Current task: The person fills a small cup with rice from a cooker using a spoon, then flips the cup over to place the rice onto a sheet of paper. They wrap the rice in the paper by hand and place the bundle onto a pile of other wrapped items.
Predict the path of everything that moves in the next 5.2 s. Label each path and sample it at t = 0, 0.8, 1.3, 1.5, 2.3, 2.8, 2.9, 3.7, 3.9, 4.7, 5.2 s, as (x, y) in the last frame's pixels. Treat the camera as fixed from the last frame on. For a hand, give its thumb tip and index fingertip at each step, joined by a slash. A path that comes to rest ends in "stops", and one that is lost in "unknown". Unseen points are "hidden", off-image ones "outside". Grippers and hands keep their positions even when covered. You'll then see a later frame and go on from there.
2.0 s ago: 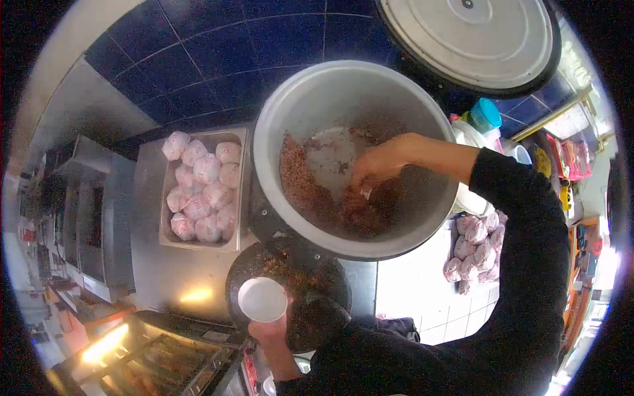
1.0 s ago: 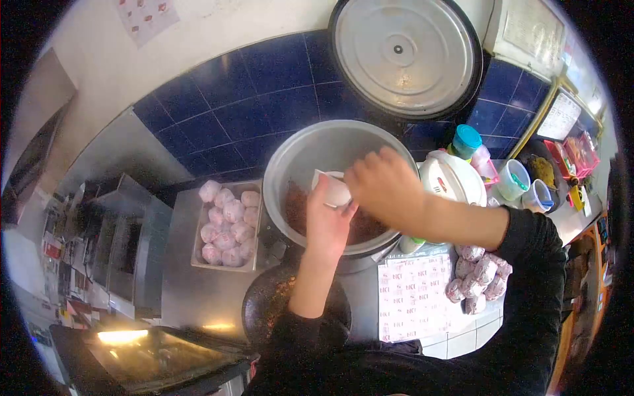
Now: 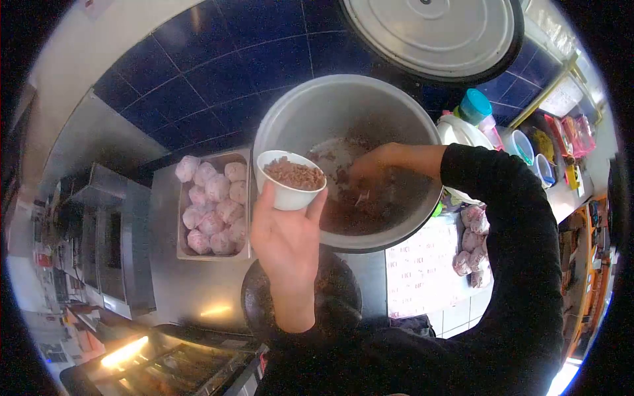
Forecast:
small white cup: (291, 181) (321, 177) (340, 157) (343, 157) (346, 153) (356, 152) (351, 149) (346, 149) (341, 157) (324, 149) (326, 147)
white rice spoon: (362, 197) (384, 145) (369, 157) (374, 158) (402, 115) (382, 116) (389, 113) (400, 134) (400, 116) (410, 139) (400, 135)
portion of red rice: (294, 173) (327, 170) (334, 160) (336, 157) (347, 143) (356, 141) (349, 135) (341, 139) (337, 146) (318, 133) (317, 127)
left hand: (262, 185)/(275, 159) (297, 165)/(308, 151) (333, 135)/(315, 136) (340, 137)/(318, 138) (311, 134)/(340, 128) (321, 135)/(354, 128) (313, 132)/(346, 122) (305, 133)/(338, 123) (304, 136)/(337, 125) (288, 145)/(307, 118) (293, 144)/(312, 117)
right hand: (371, 197)/(365, 191) (412, 120)/(407, 121) (385, 165)/(388, 152) (388, 161)/(394, 152) (441, 120)/(434, 107) (417, 131)/(403, 129) (431, 133)/(414, 129) (437, 144)/(424, 135) (431, 138)/(419, 139) (441, 154)/(431, 138) (445, 158)/(436, 139)

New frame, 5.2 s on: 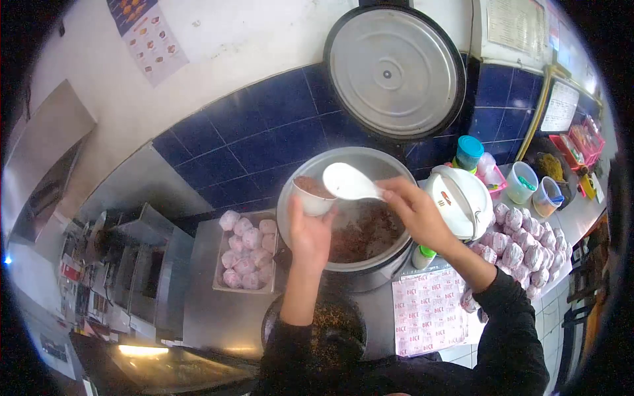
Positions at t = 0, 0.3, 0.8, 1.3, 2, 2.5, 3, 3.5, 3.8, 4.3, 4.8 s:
small white cup: (313, 197) (305, 197) (328, 200) (318, 207) (372, 300) (429, 305) (440, 314) (390, 335) (382, 337) stops
white rice spoon: (349, 183) (367, 186) (344, 166) (340, 174) (384, 234) (384, 234) hidden hidden hidden hidden hidden
portion of red rice: (311, 186) (306, 187) (329, 195) (318, 203) (372, 299) (401, 307) (422, 312) (437, 315) stops
left hand: (291, 194)/(306, 179) (281, 196)/(295, 181) (299, 195)/(319, 178) (287, 199)/(309, 185) (343, 289)/(372, 276) (434, 308)/(431, 299) (441, 320)/(447, 300) (406, 333)/(385, 329) (398, 340)/(375, 342) (407, 356)/(404, 347) (411, 355)/(408, 345)
right hand: (388, 193)/(384, 183) (395, 195)/(391, 184) (376, 179)/(368, 181) (375, 173)/(369, 168) (361, 210)/(352, 205) (480, 282)/(475, 279) (456, 332)/(456, 324) (447, 345)/(445, 334) (446, 346)/(442, 336) (448, 338)/(448, 333) (469, 349)/(468, 345)

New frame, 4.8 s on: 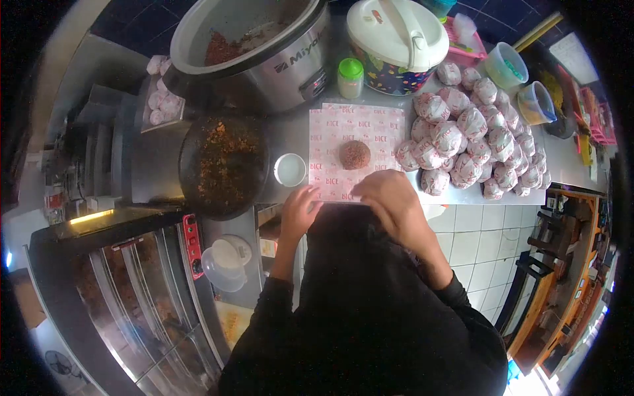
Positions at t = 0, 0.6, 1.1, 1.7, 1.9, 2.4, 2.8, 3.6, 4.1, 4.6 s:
left hand: (321, 200)/(318, 186) (320, 195)/(317, 182) (323, 199)/(320, 185) (323, 200)/(321, 189) (323, 200)/(321, 189) (323, 199)/(321, 189) (323, 199)/(320, 192) (320, 192)/(313, 189) (317, 186)/(312, 183) (315, 181)/(310, 177)
right hand: (366, 203)/(364, 196) (406, 387)/(375, 386) (427, 277)/(417, 272) (442, 213)/(436, 207) (442, 214)/(436, 207) (442, 213)/(436, 206) (442, 211)/(436, 205) (429, 202)/(422, 195) (379, 187)/(378, 178) (384, 182)/(382, 181)

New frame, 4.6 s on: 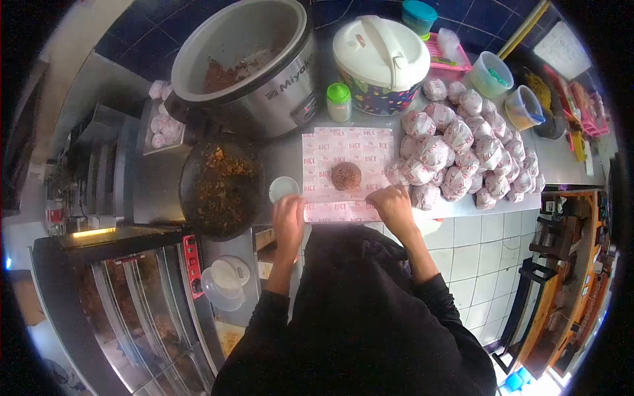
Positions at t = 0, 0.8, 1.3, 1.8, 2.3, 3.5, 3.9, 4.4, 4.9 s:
pink printed wrapping paper: (346, 173) (347, 177) (346, 177) (346, 185) (344, 183) (350, 190) (351, 199) (346, 192) (347, 189)
left hand: (308, 201)/(303, 198) (348, 206)/(351, 200) (350, 209)/(354, 200) (350, 221)/(354, 215) (339, 218)/(342, 212) (344, 200)/(347, 196) (341, 196)/(345, 187) (331, 184)/(330, 176) (334, 195)/(333, 185)
right hand: (374, 199)/(372, 199) (373, 207)/(370, 205) (350, 231)/(351, 218) (348, 232)/(345, 227) (353, 154)/(352, 131) (359, 188)/(356, 183) (357, 195)/(361, 190) (368, 182)/(366, 178) (360, 198)/(366, 183)

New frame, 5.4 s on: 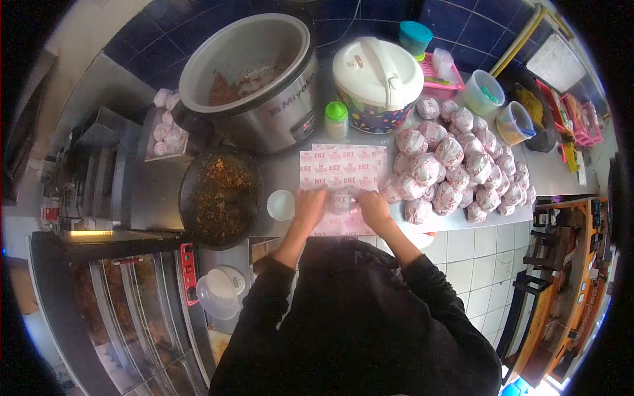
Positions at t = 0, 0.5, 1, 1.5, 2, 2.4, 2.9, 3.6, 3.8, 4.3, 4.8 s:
pink printed wrapping paper: (341, 201) (341, 201) (342, 204) (350, 210) (353, 213) (354, 222) (382, 248) (420, 255) (466, 251) (543, 191) (519, 157)
left hand: (324, 196)/(325, 194) (326, 200)/(327, 192) (327, 207)/(326, 199) (336, 211)/(339, 205) (343, 220)/(342, 213) (349, 230)/(343, 209) (308, 300)/(308, 299) (313, 305)/(321, 303) (382, 295)/(388, 291) (448, 299)/(447, 293) (458, 308)/(460, 304)
right hand: (363, 203)/(359, 198) (362, 199)/(360, 192) (361, 209)/(359, 203) (365, 204)/(364, 200) (362, 200)/(352, 199) (357, 213)/(357, 208) (387, 237)/(382, 233) (433, 247)/(422, 242) (478, 243)/(467, 237) (538, 176)/(532, 177) (506, 149)/(507, 148)

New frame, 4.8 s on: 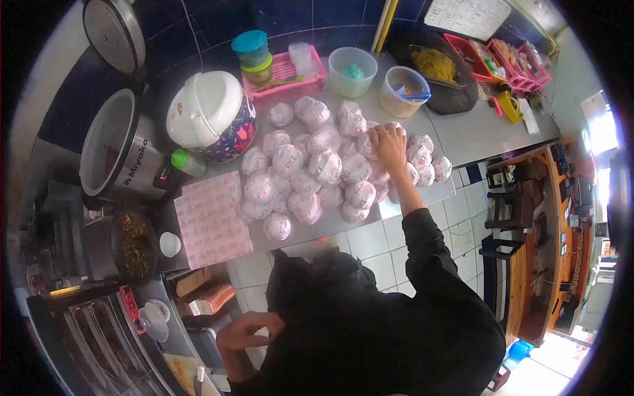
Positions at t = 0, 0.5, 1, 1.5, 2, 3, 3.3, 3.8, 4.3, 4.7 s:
small white cup: (170, 245) (170, 245) (170, 245) (170, 245) (170, 245) (155, 243) (148, 236) (147, 237) (145, 236) (142, 237)
white rice spoon: hidden hidden hidden hidden (134, 156) (134, 156) (147, 156) (169, 157) (114, 142) (93, 148)
left hand: (273, 334)/(279, 330) (268, 331)/(273, 327) (276, 324)/(290, 298) (208, 311)/(218, 290) (158, 288)/(162, 279) (133, 236)/(141, 230) (124, 230)/(139, 220) (123, 228)/(141, 219) (121, 226)/(138, 218) (119, 228)/(135, 219)
right hand: (372, 129)/(378, 127) (406, 165)/(404, 162) (368, 208)/(367, 206) (275, 220)/(273, 219) (166, 253)/(150, 230) (90, 172)/(89, 167) (142, 129)/(144, 128) (160, 130)/(160, 126) (112, 131)/(115, 129) (95, 139)/(94, 138)

